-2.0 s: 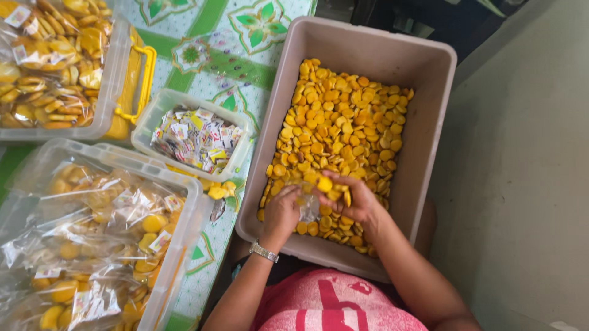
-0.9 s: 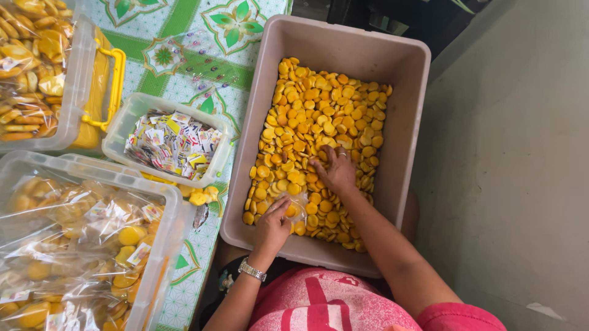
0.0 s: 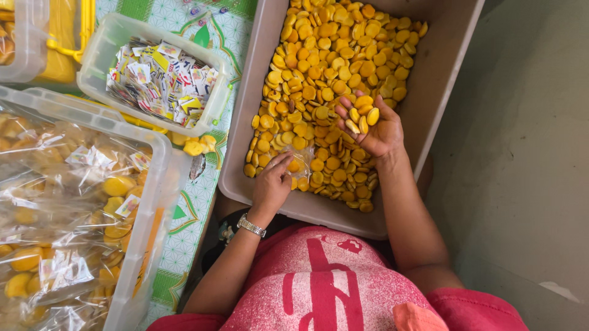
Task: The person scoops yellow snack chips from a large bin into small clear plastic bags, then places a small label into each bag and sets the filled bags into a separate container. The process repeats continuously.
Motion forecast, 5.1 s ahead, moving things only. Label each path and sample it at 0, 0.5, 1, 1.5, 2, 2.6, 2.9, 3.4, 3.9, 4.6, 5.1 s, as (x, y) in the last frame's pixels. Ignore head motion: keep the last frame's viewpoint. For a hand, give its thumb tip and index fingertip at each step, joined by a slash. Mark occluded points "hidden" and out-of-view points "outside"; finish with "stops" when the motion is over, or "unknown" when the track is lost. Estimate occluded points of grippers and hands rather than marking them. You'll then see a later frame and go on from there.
small clear plastic bag: (298, 163) (296, 164) (290, 168) (282, 153) (289, 161) (277, 160) (285, 151) (287, 152) (288, 153) (284, 153) (288, 159)
handful of yellow chips: (362, 115) (358, 122) (299, 158) hidden hidden hidden hidden hidden hidden hidden hidden
small paper label: hidden hidden hidden hidden hidden hidden (180, 96) (267, 114) (255, 108) hidden hidden
left hand: (285, 173)/(291, 156) (283, 169)/(287, 149) (285, 167)/(288, 144) (292, 169)/(298, 142) (305, 175)/(299, 145) (289, 169)/(284, 147) (292, 166)/(287, 144) (293, 167)/(287, 144) (292, 168)/(288, 144) (293, 168)/(287, 144) (297, 172)/(290, 145)
right hand: (380, 95)/(358, 91) (373, 102)/(351, 99) (315, 145)/(295, 146) (297, 176)/(297, 164) (295, 159)/(295, 151) (189, 102)/(190, 95) (189, 93)/(187, 85) (280, 110)/(273, 106) (262, 102)/(254, 95) (195, 88)/(193, 85) (280, 137)/(275, 131)

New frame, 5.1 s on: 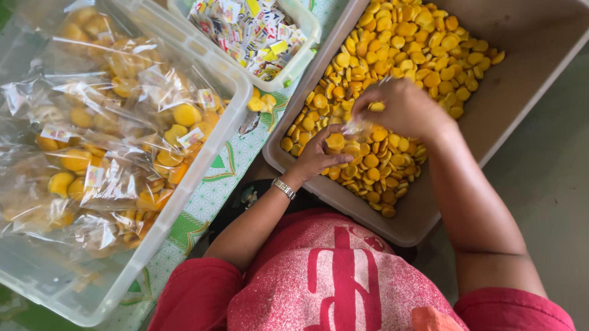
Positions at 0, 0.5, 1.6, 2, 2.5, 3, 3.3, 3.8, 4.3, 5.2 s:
small clear plastic bag: (344, 143) (312, 151) (46, 239) hidden hidden hidden hidden hidden hidden hidden
small clear plastic bag: hidden hidden (331, 153) (339, 155) (356, 145) (355, 146) (356, 150) (354, 145) (350, 147) (356, 149)
handful of yellow chips: hidden hidden hidden hidden hidden hidden hidden hidden (431, 97) (454, 112)
left hand: (350, 159)/(348, 130) (302, 153)/(305, 140) (11, 246)/outside (235, 184)/(204, 165) (358, 138)/(359, 135) (360, 159)/(363, 145) (334, 156)/(345, 143) (332, 156)/(339, 147) stops
right hand: (358, 118)/(355, 110) (346, 118)/(344, 112) (336, 146)/(337, 145) (358, 137)/(361, 138) (364, 148)/(365, 147) (367, 147)/(369, 146) (389, 123)/(386, 122) (412, 81)/(423, 73) (452, 83)/(434, 80) (480, 98)/(468, 82)

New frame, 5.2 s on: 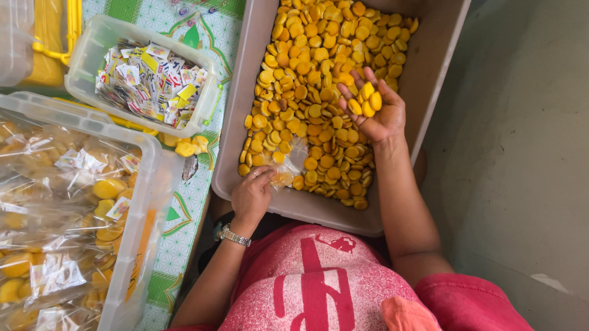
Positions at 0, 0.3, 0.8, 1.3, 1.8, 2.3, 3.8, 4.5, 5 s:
small clear plastic bag: (289, 164) (289, 159) (289, 160) (292, 160) (294, 159) (292, 159) (288, 160) (286, 161) (276, 153)
handful of yellow chips: (364, 100) (349, 120) (295, 153) (297, 157) (297, 152) hidden hidden hidden hidden
handful of yellow chips: hidden hidden hidden hidden hidden hidden (326, 129) (287, 151) hidden
left hand: (266, 179)/(274, 171) (270, 165)/(277, 149) (288, 166)/(285, 142) (286, 169)/(289, 146) (288, 166)/(290, 142) (279, 163)/(285, 151) (276, 163)/(281, 148) (279, 164)/(280, 142) (293, 174)/(266, 131)
right hand: (382, 81)/(366, 69) (359, 98)/(342, 97) (314, 136)/(293, 137) (308, 154)/(304, 147) (303, 151)/(304, 140) (326, 95)/(334, 86) (339, 105)/(315, 108) (300, 148)/(290, 139) (285, 157)/(288, 153)

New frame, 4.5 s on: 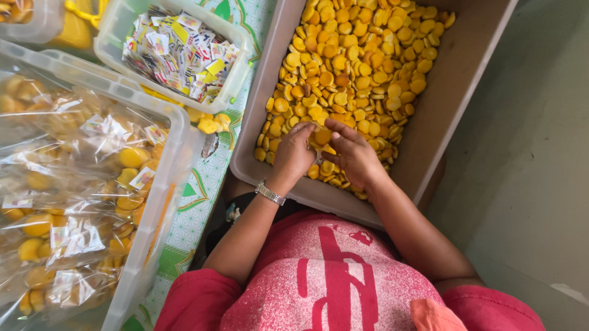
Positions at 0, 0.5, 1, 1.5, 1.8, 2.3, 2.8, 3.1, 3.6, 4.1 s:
small clear plastic bag: (318, 145) (315, 135) (308, 130) (311, 135) (309, 131) (309, 129) (308, 139) (304, 148) (197, 171) outside
small paper label: hidden hidden hidden (207, 7) (222, 22) (225, 31) (299, 116) (304, 147) (194, 173) outside
left hand: (310, 148)/(314, 125) (328, 159)/(308, 110) (319, 154)/(302, 118) (316, 153)/(309, 125) (315, 150)/(307, 121) (314, 150)/(307, 121) (314, 157)/(307, 121) (308, 161)/(307, 123) (166, 185)/(167, 172) outside
right hand: (336, 133)/(326, 123) (323, 139)/(325, 136) (228, 24)/(218, 13) outside (235, 15)/(222, 9) (226, 20)/(227, 23) (300, 109)/(293, 102) (303, 138)/(296, 127) (310, 145)/(304, 140) (307, 142)/(307, 139)

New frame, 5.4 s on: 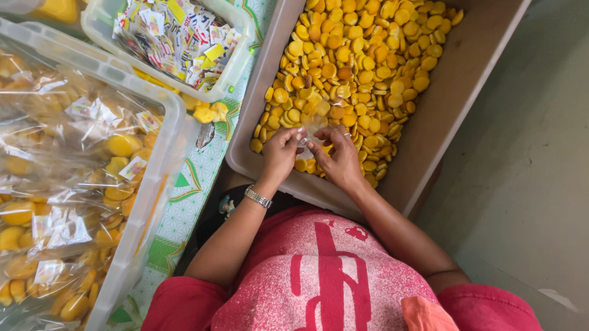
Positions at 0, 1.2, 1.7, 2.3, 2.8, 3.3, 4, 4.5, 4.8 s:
handful of yellow chips: hidden hidden hidden (386, 75) (390, 75) (370, 92) (322, 142) hidden hidden
left hand: (300, 134)/(303, 131) (306, 148)/(313, 140) (298, 146)/(304, 134) (293, 143)/(302, 134) (292, 145)/(300, 135) (292, 145)/(300, 133) (302, 146)/(308, 124) (296, 150)/(303, 130) (296, 151)/(302, 131)
right hand: (310, 146)/(318, 135) (331, 144)/(331, 135) (344, 56)/(357, 48) (411, 49)/(386, 47) (391, 55)/(390, 60) (367, 78)/(366, 70) (339, 131)/(319, 128) (354, 42)/(362, 28) (337, 59)/(345, 44)

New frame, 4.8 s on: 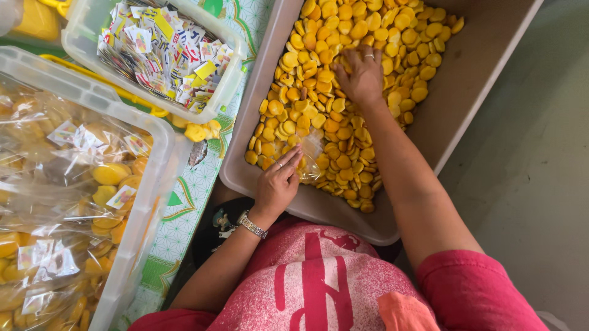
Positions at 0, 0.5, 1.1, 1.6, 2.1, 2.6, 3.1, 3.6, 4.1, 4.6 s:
small clear plastic bag: (309, 156) (310, 160) (312, 159) (314, 158) (309, 161) (305, 158) (297, 167) (288, 155) (292, 152) (294, 145)
handful of yellow chips: hidden (401, 77) (392, 90) (382, 99) (338, 145) (305, 160) hidden hidden hidden hidden
left hand: (294, 171)/(301, 151) (294, 172)/(303, 154) (295, 172)/(303, 154) (294, 172)/(304, 154) (294, 166)/(300, 145) (296, 170)/(302, 141) (315, 175)/(298, 132) (308, 177)/(302, 140) (306, 169)/(296, 140) (304, 168)/(295, 139)
right hand: (339, 71)/(348, 55) (401, 62)/(397, 62) (401, 73)/(385, 72) (398, 91)/(381, 80) (350, 116)/(328, 129) (326, 165)/(314, 152) (287, 163)/(288, 153) (279, 145)/(279, 135) (200, 61)/(204, 58) (284, 99)/(280, 92)

